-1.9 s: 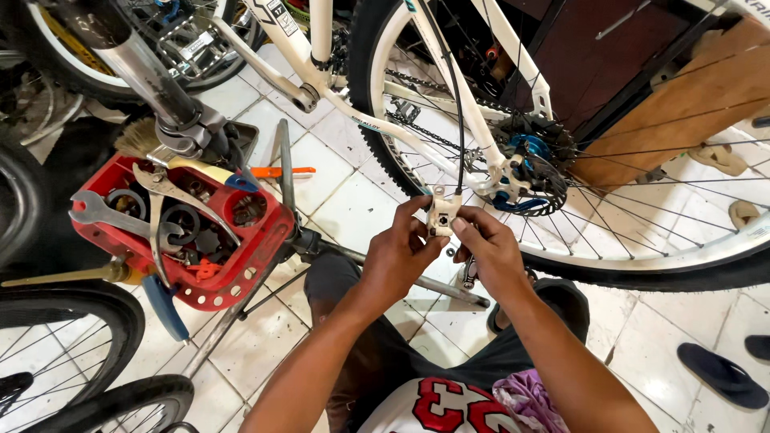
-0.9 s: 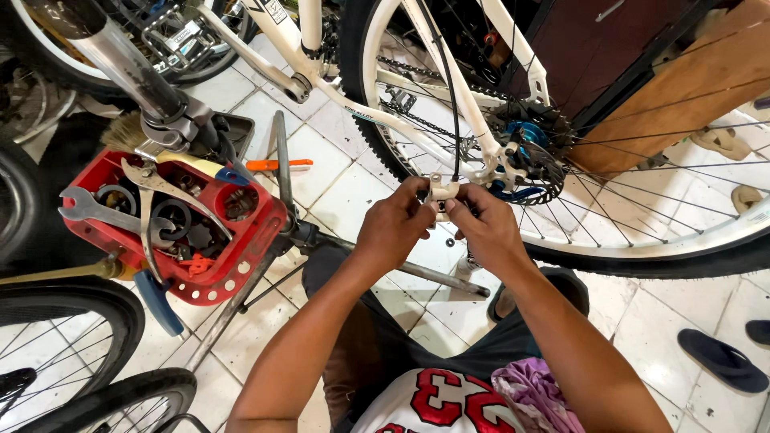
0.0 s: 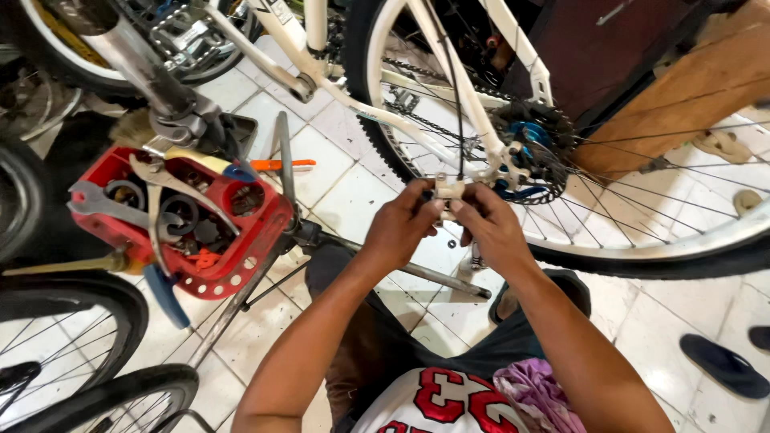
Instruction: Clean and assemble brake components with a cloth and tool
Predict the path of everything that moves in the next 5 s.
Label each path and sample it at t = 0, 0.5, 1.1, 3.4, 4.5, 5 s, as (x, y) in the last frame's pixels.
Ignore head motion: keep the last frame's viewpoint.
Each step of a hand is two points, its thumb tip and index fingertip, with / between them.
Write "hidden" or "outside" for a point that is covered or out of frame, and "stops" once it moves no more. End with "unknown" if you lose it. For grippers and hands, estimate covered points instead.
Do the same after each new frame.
white brake caliper: (448, 196) (461, 182) stops
flat steel open-end wrench: (123, 213) (123, 213) (123, 213) (69, 151) (487, 311) (485, 319)
folding hex key multi-tool: (475, 257) (483, 301) (540, 352) (186, 195) (220, 195) (220, 195)
purple cloth: (535, 392) (534, 391) (532, 389) (420, 324) (417, 384) (407, 381)
left hand: (443, 202)/(440, 190) (424, 223)/(428, 207) (517, 387)/(525, 377) (440, 323)/(441, 317) (404, 372)/(405, 353) (441, 241)/(417, 212)
right hand: (454, 201)/(449, 199) (476, 248)/(458, 270) (563, 300)/(539, 306) (70, 144)/(85, 153) (493, 313)/(490, 300) (489, 318)/(480, 307)

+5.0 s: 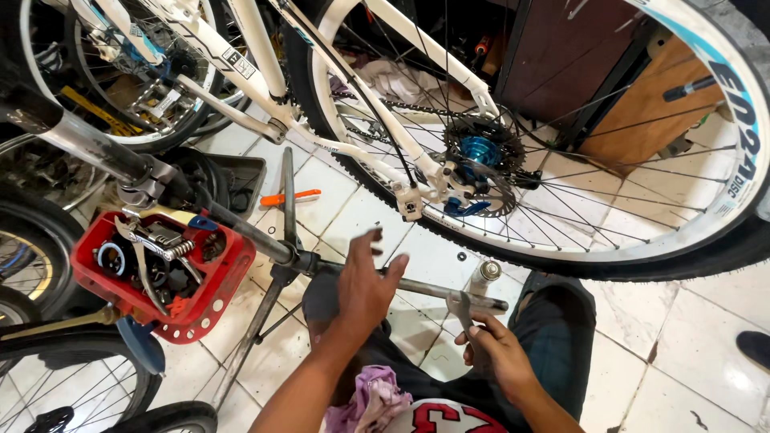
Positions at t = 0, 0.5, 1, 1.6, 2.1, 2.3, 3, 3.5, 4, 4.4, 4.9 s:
white brake caliper: (409, 203) (397, 216) (409, 228) (414, 221) (417, 227) (419, 222) (411, 220) (418, 221) (415, 221) (424, 228) (405, 223)
flat steel open-end wrench: (470, 331) (465, 300) (437, 280) (432, 255) (430, 252) (430, 249) (429, 249) (434, 248) (431, 247) (473, 265) (455, 278)
left hand: (402, 257)/(379, 230) (393, 216)/(398, 186) (391, 200)/(421, 200) (393, 196)/(424, 190) (414, 183)/(428, 215) (413, 183)/(427, 213) (392, 178)/(427, 212) (399, 180)/(436, 214) (399, 179)/(432, 215) (407, 195)/(434, 202) (398, 212)/(407, 195)
right hand: (473, 330)/(466, 319) (468, 305)/(452, 278) (443, 293)/(426, 309) (437, 263)/(420, 282) (437, 256)/(419, 285) (437, 255)/(419, 283) (436, 265)/(421, 288) (438, 254)/(424, 282) (433, 254)/(423, 284) (446, 255)/(455, 243) (448, 268)/(427, 274)

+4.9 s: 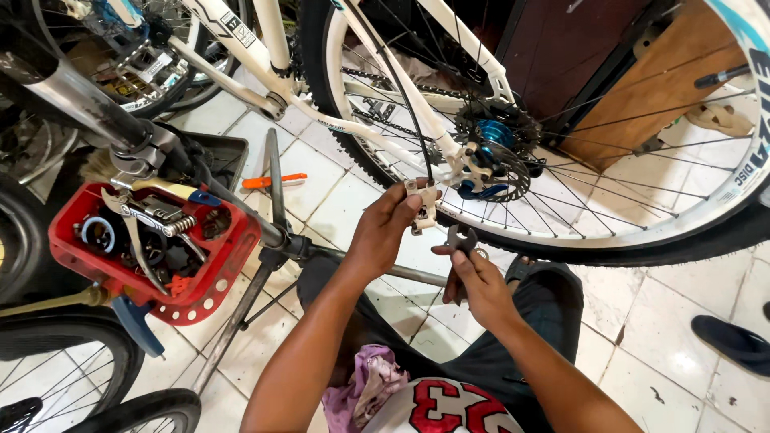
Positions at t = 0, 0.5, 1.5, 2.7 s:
flat steel open-end wrench: (458, 262) (466, 247) (467, 262) (467, 230)
left hand: (417, 192)/(423, 177) (427, 206)/(423, 187) (427, 211)/(427, 180) (423, 196)/(430, 181)
right hand: (459, 252)/(435, 257) (452, 248)/(439, 245) (451, 263)/(442, 262) (462, 233)/(452, 207)

